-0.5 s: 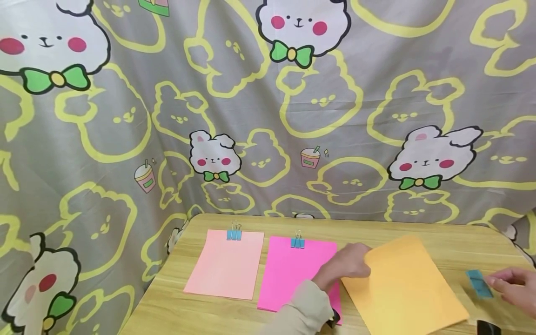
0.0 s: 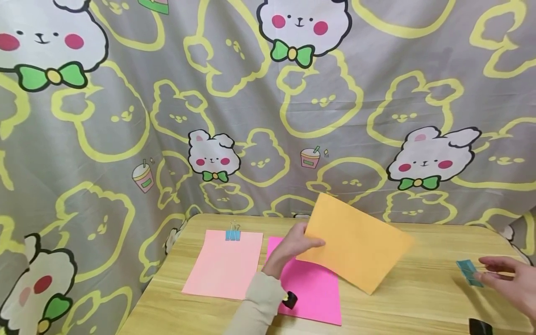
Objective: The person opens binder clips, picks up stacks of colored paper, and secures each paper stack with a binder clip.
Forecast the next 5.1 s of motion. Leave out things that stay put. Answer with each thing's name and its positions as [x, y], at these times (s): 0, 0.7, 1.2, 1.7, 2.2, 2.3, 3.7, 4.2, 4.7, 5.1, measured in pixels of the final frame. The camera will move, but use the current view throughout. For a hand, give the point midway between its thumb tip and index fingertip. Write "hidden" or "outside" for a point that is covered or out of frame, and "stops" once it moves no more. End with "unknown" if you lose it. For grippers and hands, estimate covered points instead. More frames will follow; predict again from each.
orange paper stack: [358, 242] [335, 247] [328, 252] [328, 247] [329, 245] [329, 249] [325, 239] [323, 239] [323, 241] [324, 245]
blue binder clip: hidden [462, 264] [457, 262] [452, 261] [449, 261] [450, 261] [432, 252] [426, 249] [415, 252] [409, 253]
left hand: [326, 243] [310, 247] [306, 250] [305, 250] [306, 247] [306, 248] [306, 241] stops

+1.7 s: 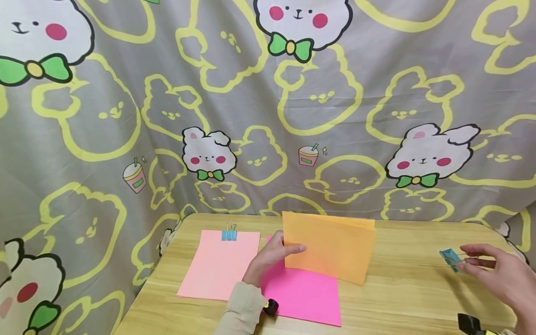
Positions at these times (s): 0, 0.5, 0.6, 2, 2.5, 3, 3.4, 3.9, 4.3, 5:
blue binder clip: [451, 260] [449, 259] [449, 259] [432, 251] [425, 247] [414, 251] [408, 252] [399, 253] [390, 253] [378, 251]
left hand: [303, 250] [305, 247] [305, 248] [305, 241] [303, 239] [303, 240] [304, 241] [303, 243] [304, 244] [308, 247]
right hand: [466, 257] [465, 257] [465, 257] [444, 252] [438, 252] [427, 258] [420, 263] [412, 263] [403, 263] [391, 261]

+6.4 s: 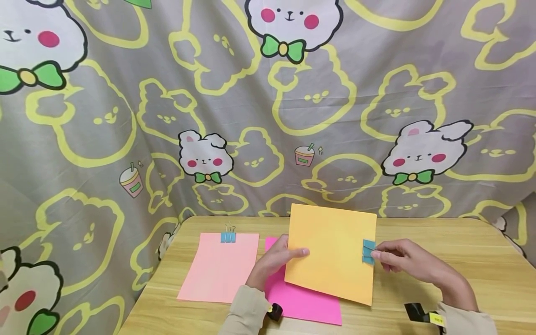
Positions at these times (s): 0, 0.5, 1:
orange paper stack: [332, 253] [333, 253] [343, 253]
blue binder clip: [368, 252] [371, 251] [381, 247]
right hand: [381, 261] [381, 259] [388, 246]

